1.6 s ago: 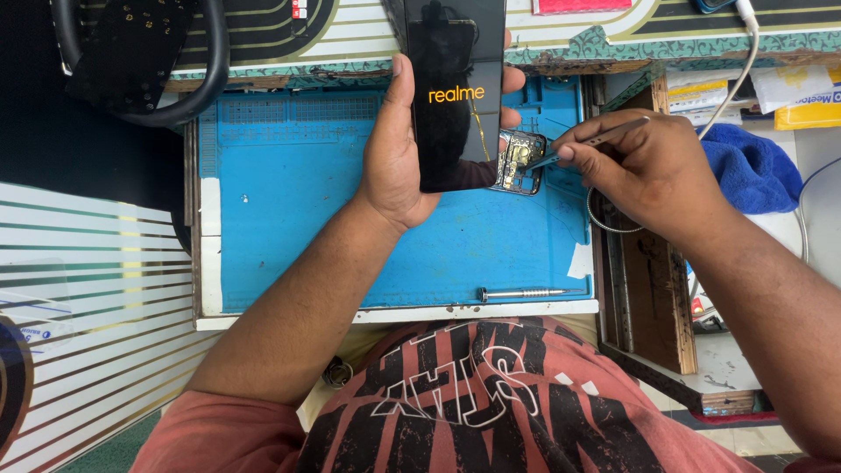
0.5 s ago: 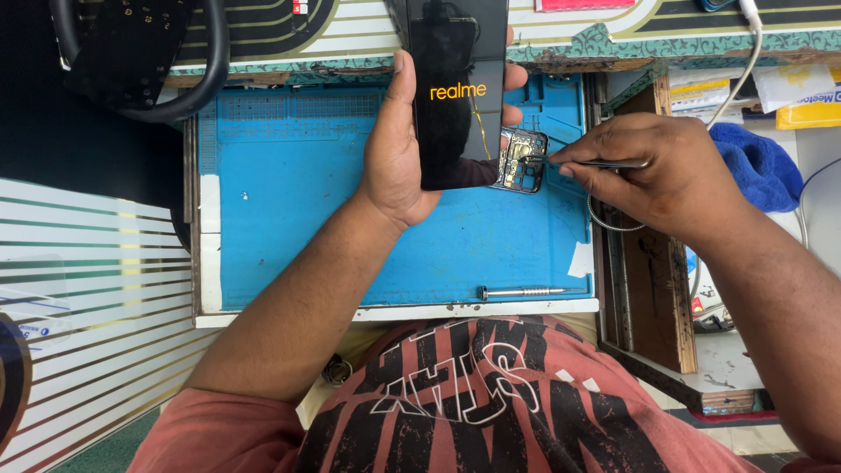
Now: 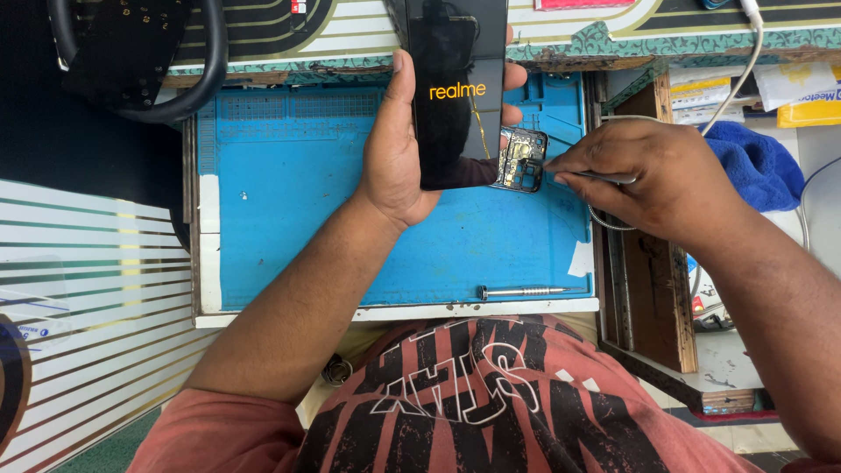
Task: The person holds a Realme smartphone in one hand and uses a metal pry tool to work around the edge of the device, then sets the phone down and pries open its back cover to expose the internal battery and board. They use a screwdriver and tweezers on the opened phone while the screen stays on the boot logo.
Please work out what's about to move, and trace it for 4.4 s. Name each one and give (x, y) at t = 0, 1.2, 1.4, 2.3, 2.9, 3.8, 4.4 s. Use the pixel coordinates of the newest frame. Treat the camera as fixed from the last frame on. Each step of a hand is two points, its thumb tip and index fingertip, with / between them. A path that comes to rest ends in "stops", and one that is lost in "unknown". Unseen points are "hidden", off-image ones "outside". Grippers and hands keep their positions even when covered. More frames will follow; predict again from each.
perforated metal tweezers: (589, 175) (593, 166) (591, 170) (591, 159) stops
right hand: (568, 187)/(556, 169) (571, 186)/(564, 161) (567, 188)/(560, 163) (562, 174)/(561, 155) (565, 168)/(566, 151) (564, 175)/(560, 153) (563, 170)/(558, 149)

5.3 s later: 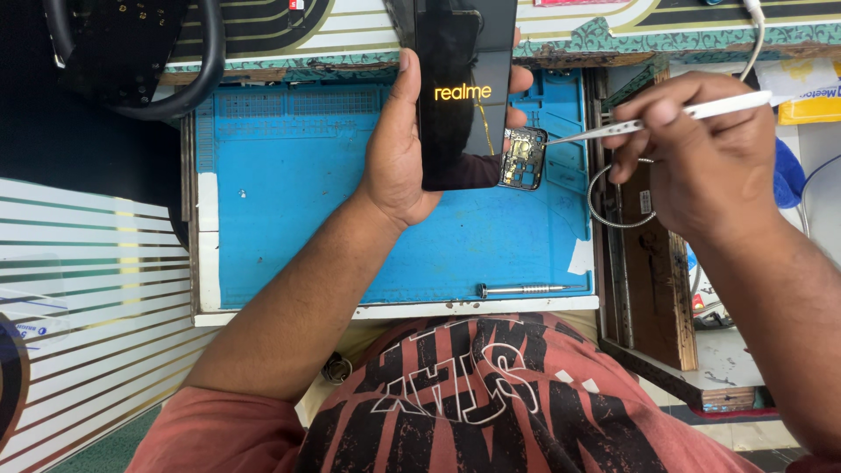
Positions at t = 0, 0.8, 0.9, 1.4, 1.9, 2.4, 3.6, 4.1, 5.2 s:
black Realme smartphone: (463, 81) (477, 79) (477, 80) (484, 87) (492, 91) (486, 93) (486, 94) (486, 95) (500, 108)
perforated metal tweezers: (650, 122) (674, 89) (689, 79) (698, 30) (702, 32) (700, 34) (694, 41) (690, 45) (737, 16)
left hand: (400, 52)/(497, 49) (413, 47)/(509, 52) (414, 48)/(509, 52) (421, 54)/(518, 63) (429, 55)/(529, 70) (421, 55)/(526, 66) (421, 59)/(524, 68) (422, 59)/(524, 68) (443, 69)/(539, 87)
right hand: (650, 106)/(629, 123) (633, 99)/(638, 75) (632, 89)/(644, 64) (626, 40)/(662, 19) (618, 31)/outside (603, 57)/(655, 30) (604, 66)/(648, 38) (604, 69)/(647, 41) (647, 36)/(690, 5)

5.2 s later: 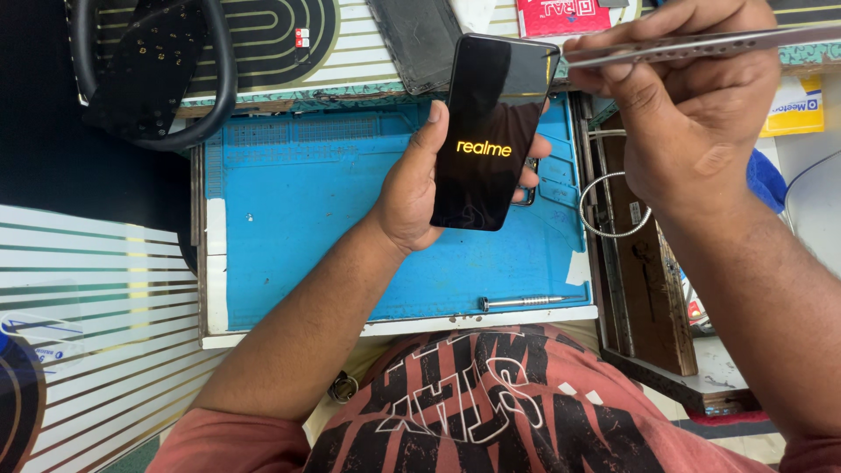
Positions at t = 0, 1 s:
perforated metal tweezers: (696, 47) (694, 65)
left hand: (433, 100)/(524, 112) (439, 111)/(528, 130)
right hand: (618, 66)/(654, 38) (600, 65)/(634, 48)

